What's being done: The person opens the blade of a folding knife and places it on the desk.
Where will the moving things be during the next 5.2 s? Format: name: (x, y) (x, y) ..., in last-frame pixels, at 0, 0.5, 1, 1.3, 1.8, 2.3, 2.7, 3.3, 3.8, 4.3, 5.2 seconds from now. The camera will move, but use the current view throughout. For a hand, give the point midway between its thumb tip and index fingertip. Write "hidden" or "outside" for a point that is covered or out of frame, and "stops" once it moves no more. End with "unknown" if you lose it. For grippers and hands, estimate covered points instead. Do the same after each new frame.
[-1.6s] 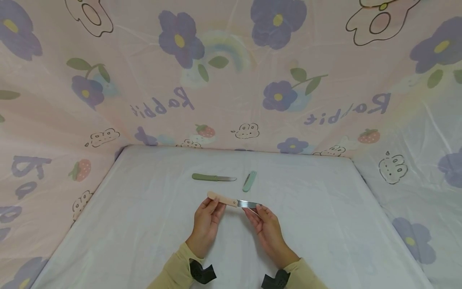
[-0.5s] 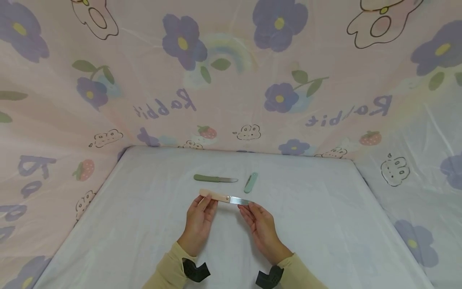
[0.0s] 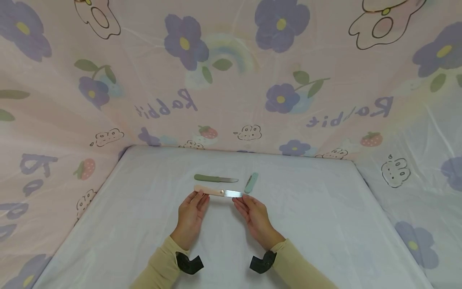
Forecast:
peach-handled folding knife: (219, 193) (212, 191) (214, 192) (213, 190) (213, 189) (213, 189) (213, 189) (209, 194) stops
left hand: (202, 192) (198, 190) (198, 191) (198, 191) (198, 191) (198, 191) (198, 192) (211, 185) (237, 185) (249, 194) (245, 188)
right hand: (244, 197) (237, 195) (235, 193) (235, 193) (235, 193) (235, 193) (235, 194) (244, 190) (265, 175) stops

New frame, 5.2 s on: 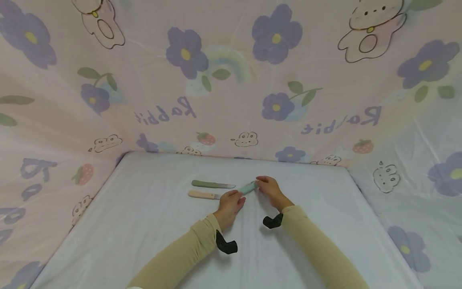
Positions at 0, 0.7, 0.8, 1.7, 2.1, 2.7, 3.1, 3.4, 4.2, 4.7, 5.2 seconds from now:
mint-handled folding knife: (248, 188) (244, 193) (242, 198) (239, 220) (239, 221) (239, 221) (239, 221) (236, 218) (230, 222) (227, 222) (223, 218)
left hand: (242, 193) (236, 184) (238, 185) (245, 204) (244, 208) (243, 209) (239, 209) (234, 204) (230, 207) (224, 206) (216, 202)
right hand: (259, 181) (253, 199) (250, 204) (244, 223) (244, 223) (244, 223) (245, 222) (244, 216) (241, 214) stops

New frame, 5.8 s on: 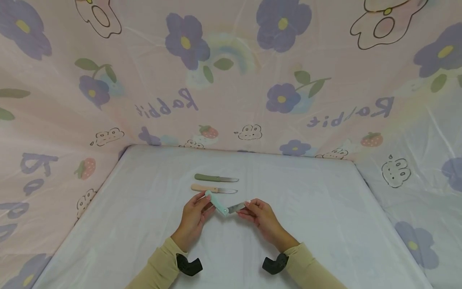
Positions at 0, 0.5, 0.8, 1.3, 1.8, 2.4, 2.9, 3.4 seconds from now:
mint-handled folding knife: (221, 208) (217, 205) (218, 203) (217, 198) (215, 198) (213, 197) (212, 197) hidden
left hand: (209, 196) (203, 196) (201, 195) (199, 193) (197, 194) (193, 194) (192, 195) unknown
right hand: (247, 206) (245, 207) (243, 206) (242, 205) (241, 204) (238, 202) (236, 201) unknown

